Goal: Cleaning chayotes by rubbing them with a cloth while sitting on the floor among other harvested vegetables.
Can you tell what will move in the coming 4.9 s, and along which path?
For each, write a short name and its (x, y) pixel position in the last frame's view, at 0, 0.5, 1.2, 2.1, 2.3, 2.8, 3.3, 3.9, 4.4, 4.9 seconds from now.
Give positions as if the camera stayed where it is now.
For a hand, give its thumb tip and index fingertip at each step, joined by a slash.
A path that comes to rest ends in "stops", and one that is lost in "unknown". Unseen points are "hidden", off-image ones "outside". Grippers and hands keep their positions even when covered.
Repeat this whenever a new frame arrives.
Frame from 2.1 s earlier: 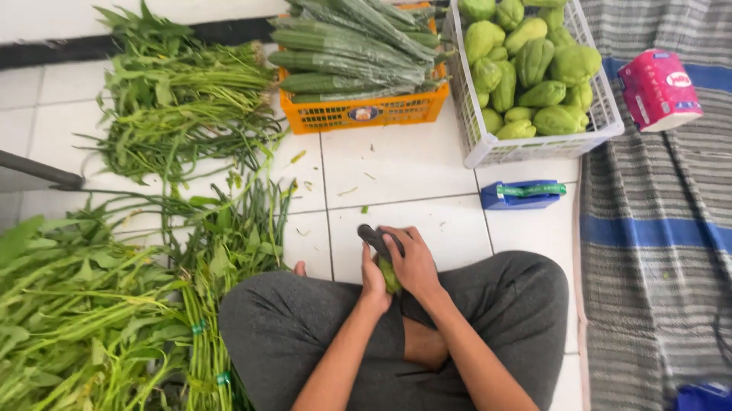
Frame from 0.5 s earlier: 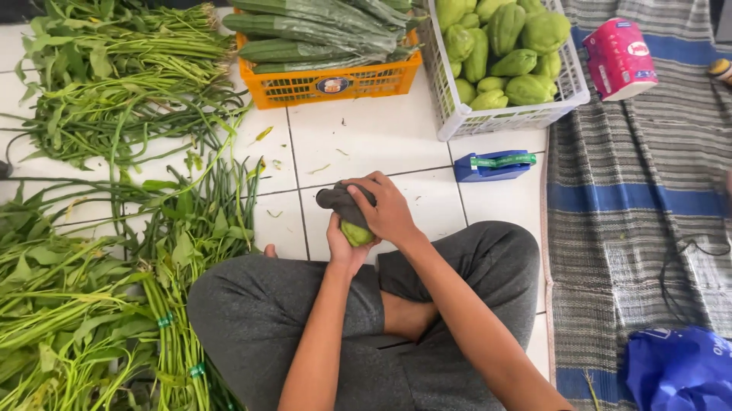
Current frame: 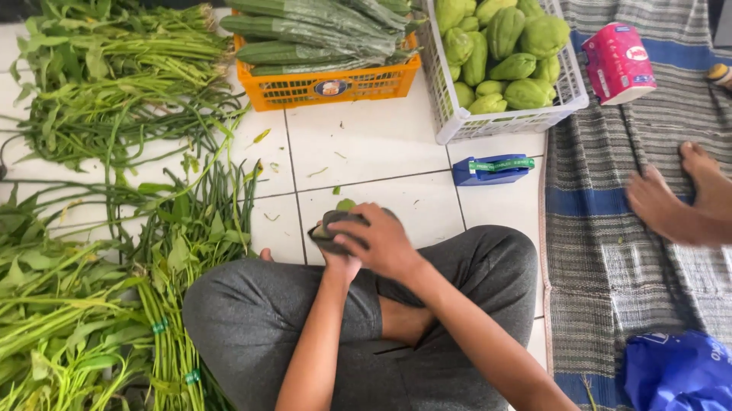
green chayote: (345, 211) (356, 232) hidden (342, 202) (348, 201) (347, 222) (351, 211) (347, 224) (346, 230) (352, 224)
dark gray cloth: (340, 229) (360, 202) (342, 221) (336, 224) (341, 221) (364, 206) (346, 231) (357, 191) (343, 208) (386, 201)
left hand: (328, 210)/(347, 208) (340, 211)/(363, 219) (337, 206)/(356, 210) (340, 200)/(352, 203) (344, 200)/(354, 205) (334, 206)/(347, 200) (318, 200)/(350, 195) (308, 200)/(348, 195) (308, 204)/(349, 199) (295, 207)/(345, 193)
right hand: (336, 237)/(332, 225) (360, 185)/(359, 180) (345, 208)/(343, 201) (330, 248)/(324, 236) (332, 234)/(331, 219) (368, 184)/(362, 178) (332, 251)/(330, 241) (356, 181)/(355, 174) (339, 201)/(342, 194) (390, 173)/(389, 169)

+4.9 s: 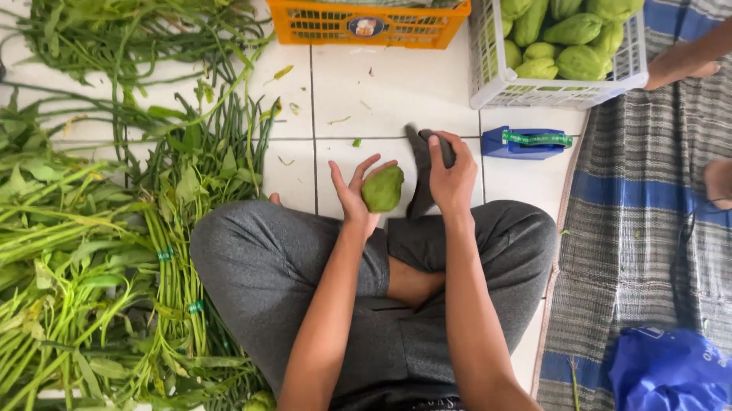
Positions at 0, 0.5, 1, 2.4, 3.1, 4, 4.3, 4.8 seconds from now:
green chayote: (382, 188) (390, 183) (378, 198) (394, 199) (384, 194) (383, 196) (372, 193) (390, 177)
dark gray cloth: (424, 169) (382, 199) (387, 172) (414, 166) (406, 173) (424, 179) (403, 187) (441, 177)
left hand: (324, 162)/(378, 153) (327, 170)/(382, 161) (337, 166)/(376, 162) (376, 180)/(396, 174) (378, 167)/(384, 170) (364, 164)/(385, 171) (349, 170)/(363, 178) (351, 158)/(384, 153)
right hand: (434, 138)/(433, 133) (363, 202)/(366, 189) (390, 156)/(391, 153) (417, 141)/(415, 135) (415, 167)/(408, 159) (443, 153)/(438, 145) (395, 188)/(400, 173) (453, 176)/(450, 159)

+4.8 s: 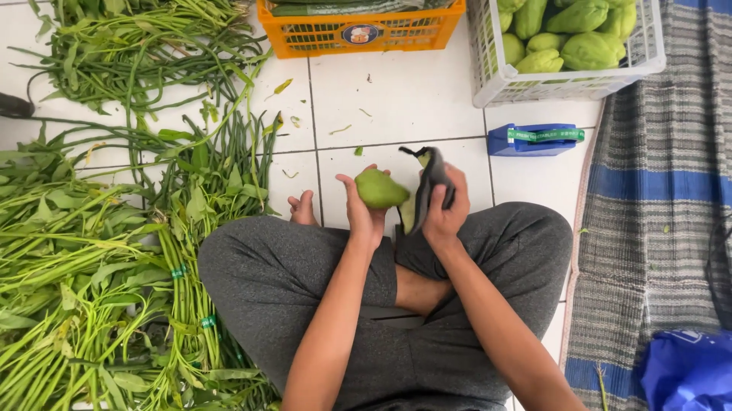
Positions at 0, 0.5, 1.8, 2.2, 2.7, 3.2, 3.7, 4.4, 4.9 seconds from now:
green chayote: (380, 188) hidden (342, 194) (371, 192) (363, 192) (356, 191) (364, 170) (379, 133) (388, 149)
dark gray cloth: (427, 188) (374, 206) (369, 214) (379, 185) (368, 198) (371, 212) (366, 195) (410, 151) (413, 155)
left hand: (336, 173)/(373, 163) (328, 182)/(365, 178) (320, 178)/(340, 186) (356, 168)/(375, 175) (344, 175)/(367, 172) (342, 167)/(357, 178) (356, 170)/(366, 170) (363, 122)/(367, 115) (373, 145)/(366, 129)
right hand: (438, 187)/(436, 169) (371, 194)/(366, 174) (366, 236)/(363, 219) (378, 183)/(381, 174) (361, 187)/(367, 178) (376, 222)/(375, 209) (358, 196)/(356, 170) (450, 141)/(431, 128) (429, 131)/(422, 131)

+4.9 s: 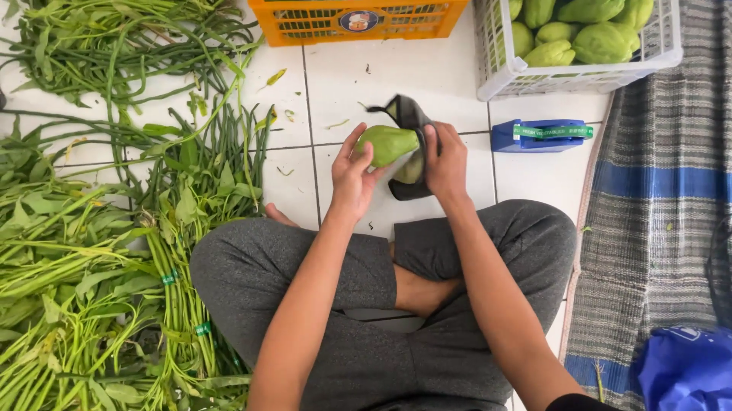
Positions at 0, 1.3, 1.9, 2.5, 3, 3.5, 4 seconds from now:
green chayote: (385, 145) (357, 170) (351, 136) (371, 149) (370, 157) (369, 164) (368, 172)
dark gray cloth: (412, 151) (401, 175) (411, 161) (417, 154) (362, 158) (378, 119) (376, 146)
left hand: (370, 141)/(362, 124) (335, 159)/(336, 168) (332, 116)/(333, 127) (364, 126)/(362, 142) (358, 156)/(367, 160) (378, 156)/(367, 136) (342, 141)/(358, 134)
right hand: (428, 126)/(421, 125) (431, 154)/(424, 152) (439, 141)/(428, 135) (428, 142)/(431, 128) (378, 159)/(359, 144) (379, 143)/(372, 133) (385, 136)/(377, 136)

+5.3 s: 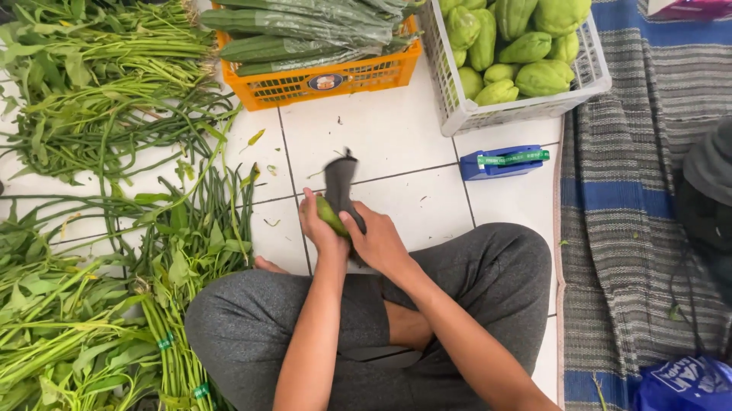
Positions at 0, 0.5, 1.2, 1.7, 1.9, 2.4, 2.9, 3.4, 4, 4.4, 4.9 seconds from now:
green chayote: (331, 216) (351, 194) (370, 225) (360, 224) (364, 223) (339, 218) (348, 217) (359, 216) (362, 218) (358, 211) (358, 205)
dark gray cloth: (342, 192) (364, 186) (351, 171) (358, 192) (363, 188) (357, 205) (340, 206) (369, 187) (360, 191) (370, 180) (345, 211)
left hand: (307, 185)/(310, 196) (354, 186)/(345, 182) (356, 191)/(367, 202) (311, 202)/(342, 202) (342, 195)/(357, 204) (304, 193)/(332, 187) (307, 188)/(326, 188) (324, 186)/(355, 179) (346, 181)/(358, 190) (351, 182)/(358, 191) (313, 192)/(331, 190)
right hand: (344, 213)/(341, 208) (350, 203)/(360, 192) (367, 192)/(361, 194) (366, 208)/(359, 198) (362, 204)/(360, 200) (374, 215)/(365, 218) (349, 231)/(341, 219) (395, 185)/(382, 182) (363, 189)/(363, 204) (377, 175)/(381, 199) (362, 228)/(346, 224)

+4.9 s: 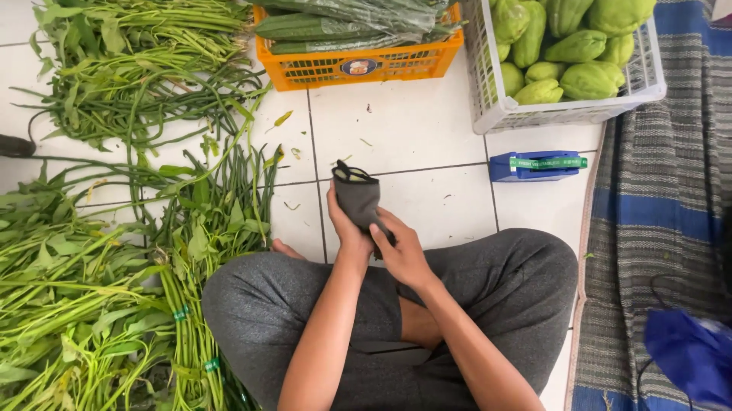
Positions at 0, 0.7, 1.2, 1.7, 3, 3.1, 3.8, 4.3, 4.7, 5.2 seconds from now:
green chayote: (372, 196) (373, 187) (377, 189) (381, 216) (333, 197) (346, 199) (342, 180) (366, 211) (364, 205) (356, 188)
dark gray cloth: (360, 202) (388, 193) (403, 182) (355, 182) (367, 234) (387, 219) (369, 227) (371, 187) (377, 196) (397, 232)
left hand: (328, 180)/(346, 179) (345, 173)/(350, 173) (350, 170)/(365, 176) (356, 178)/(379, 176) (293, 177)/(327, 184) (320, 169)/(339, 172) (316, 167)/(335, 168) (329, 180)/(360, 180) (317, 185)/(366, 172) (334, 167)/(347, 161)
right hand: (377, 220)/(360, 215) (392, 188)/(394, 176) (403, 192)/(404, 192) (380, 185)/(369, 172) (368, 233)/(369, 239) (402, 203)/(391, 207) (393, 218)/(378, 198) (381, 194)/(363, 172) (377, 230)/(359, 201) (417, 221)/(403, 188)

